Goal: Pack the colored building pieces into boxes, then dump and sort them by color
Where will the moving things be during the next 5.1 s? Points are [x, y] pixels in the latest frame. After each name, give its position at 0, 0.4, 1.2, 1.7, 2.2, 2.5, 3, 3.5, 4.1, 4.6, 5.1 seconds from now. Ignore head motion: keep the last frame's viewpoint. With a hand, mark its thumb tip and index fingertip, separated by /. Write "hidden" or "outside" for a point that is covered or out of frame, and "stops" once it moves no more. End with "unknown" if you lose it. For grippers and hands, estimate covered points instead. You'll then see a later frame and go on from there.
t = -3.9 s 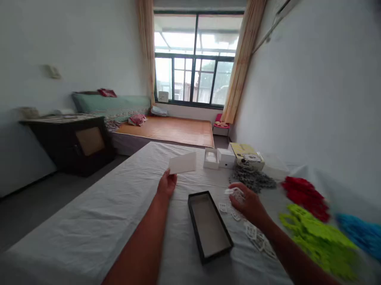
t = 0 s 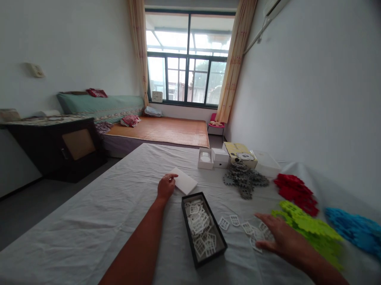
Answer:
flat white box lid: [184, 181] [184, 181] [184, 181] [184, 181] [184, 181] [184, 181] [184, 181] [184, 181] [184, 181] [183, 181] [185, 169]
bunch of white building pieces: [253, 231] [235, 221] [233, 219] [208, 210] [202, 225] hidden hidden hidden hidden hidden hidden
bunch of white building pieces: hidden hidden hidden hidden [237, 228] [237, 228] [237, 228] [225, 226] [210, 223] [203, 228] hidden
left hand: [174, 180]/[179, 176] [172, 181]/[178, 177] [173, 181]/[179, 178] [173, 182]/[179, 178] [174, 181]/[179, 178] [174, 181]/[179, 179] [175, 181]/[180, 179] [174, 181]/[179, 178] [173, 182]/[179, 178] [167, 180]/[173, 174] [164, 179]/[169, 173]
right hand: [255, 233]/[252, 213] [234, 228]/[231, 209] [231, 218]/[228, 214] [202, 211]/[202, 210] [259, 229]/[252, 222] [245, 227]/[237, 217] [238, 232]/[240, 230] [220, 218]/[210, 210] [213, 218]/[210, 215] [190, 187]/[190, 177] [185, 183]/[188, 169]

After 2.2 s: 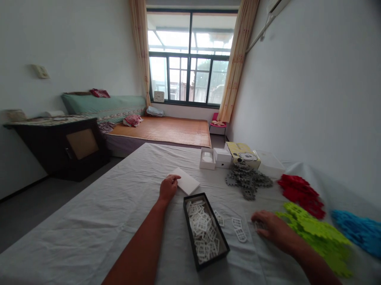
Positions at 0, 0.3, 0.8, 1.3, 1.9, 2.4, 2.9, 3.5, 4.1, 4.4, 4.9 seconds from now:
flat white box lid: [186, 181] [186, 181] [186, 181] [186, 181] [186, 181] [184, 182] [185, 169] [201, 224] [204, 214] [260, 205] outside
black rectangular box: [205, 230] [205, 230] [205, 230] [205, 230] [205, 230] [205, 230] [205, 230] [205, 230] [201, 219] [250, 209] outside
bunch of white building pieces: [239, 230] [239, 230] [240, 229] [227, 227] [212, 225] [204, 229] hidden hidden hidden hidden hidden
left hand: [175, 181]/[181, 178] [175, 181]/[181, 179] [176, 181]/[181, 179] [175, 181]/[181, 179] [174, 182]/[180, 178] [168, 181]/[174, 174] [165, 179]/[170, 173] [168, 180]/[172, 175] [170, 177]/[174, 174] [168, 174]/[172, 173] unknown
right hand: [262, 230]/[254, 223] [248, 229]/[239, 218] [241, 233]/[242, 231] [222, 219]/[212, 211] [214, 219]/[212, 216] [191, 188]/[191, 177] [187, 183]/[189, 169] [203, 249]/[204, 221] [198, 259]/[201, 212] [266, 245]/[258, 204] outside

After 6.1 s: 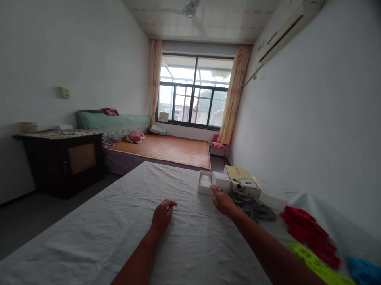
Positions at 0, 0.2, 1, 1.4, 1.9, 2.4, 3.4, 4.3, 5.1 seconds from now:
open white box: [206, 183] [204, 185] [222, 281] [228, 278] [227, 269] [225, 274] [218, 260] [217, 256] [216, 255]
white molded plastic insert: [206, 180] [205, 184] [215, 275] [220, 246] [252, 237] [232, 236] [239, 238] stops
left hand: [170, 208]/[177, 206] [170, 207]/[177, 205] [198, 261]/[209, 232] [189, 246]/[201, 219] outside/[218, 242] [194, 263]/[207, 227] [192, 269]/[205, 221] [192, 266]/[203, 221] [192, 263]/[203, 221]
right hand: [215, 200]/[210, 188] [211, 201]/[207, 193] outside/[231, 260] [249, 260]/[241, 236] [269, 247]/[269, 232] [248, 253]/[244, 238] [337, 256]/[323, 252] [315, 249]/[304, 242] outside/[366, 262]

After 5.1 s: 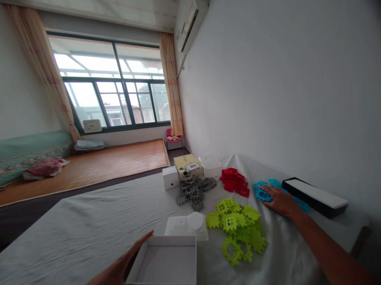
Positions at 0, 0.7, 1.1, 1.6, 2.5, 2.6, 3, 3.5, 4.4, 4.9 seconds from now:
open white box: [165, 261] [165, 260] [166, 262] [166, 263] [167, 263] [168, 262] [171, 267] [164, 278] [169, 273] [169, 273]
bunch of lime green building pieces: [237, 228] [237, 228] [235, 224] [231, 223] [237, 223] [238, 221] [208, 234] [151, 278] [171, 269] [171, 269]
right hand: [266, 199]/[260, 186] [241, 238]/[232, 205] [239, 232]/[233, 206] [239, 237]/[232, 211] [248, 223]/[240, 214] [248, 219]/[241, 211] [219, 222]/[212, 211] [171, 276]/[154, 264] [194, 241]/[192, 240] [221, 222]/[217, 203]

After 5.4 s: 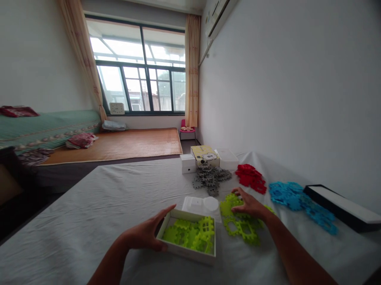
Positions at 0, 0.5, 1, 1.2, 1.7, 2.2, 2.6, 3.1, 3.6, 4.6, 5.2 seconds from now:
bunch of lime green building pieces: [234, 206] [233, 194] [185, 231] [181, 232] [179, 231] [177, 230] [184, 230] [187, 229] [187, 229] hidden hidden
bunch of lime green building pieces: [241, 229] [241, 229] [241, 229] [241, 229] [241, 229] [241, 229] [241, 229] [239, 229] [234, 223] [181, 234] [176, 230]
right hand: [233, 209]/[232, 194] [232, 196]/[235, 184] [191, 215]/[186, 209] [191, 241]/[186, 232] [179, 237]/[175, 232] [181, 235]/[177, 233] [195, 230]/[190, 227] [242, 229]/[236, 207] [230, 230]/[228, 218] [183, 246]/[180, 245] [174, 236]/[169, 237]

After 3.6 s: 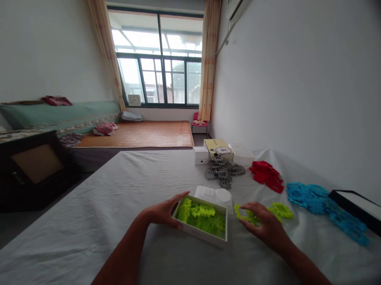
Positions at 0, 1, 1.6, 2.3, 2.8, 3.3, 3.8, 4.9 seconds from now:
white molded plastic insert: [214, 196] [214, 196] [214, 196] [214, 196] [214, 196] [214, 196] [206, 193] [212, 194]
bunch of lime green building pieces: [247, 215] [194, 216] [190, 212] [203, 216] [203, 216] hidden hidden hidden
bunch of lime green building pieces: [281, 211] [281, 211] [281, 211] [273, 210] [261, 206] [204, 210] [201, 215] [201, 215]
right hand: [243, 220]/[241, 209] [198, 226]/[194, 225] [189, 216]/[184, 217] [267, 213]/[271, 200] [253, 205]/[254, 196] [204, 200]/[204, 200] [210, 196]/[206, 195] [224, 200]/[221, 185]

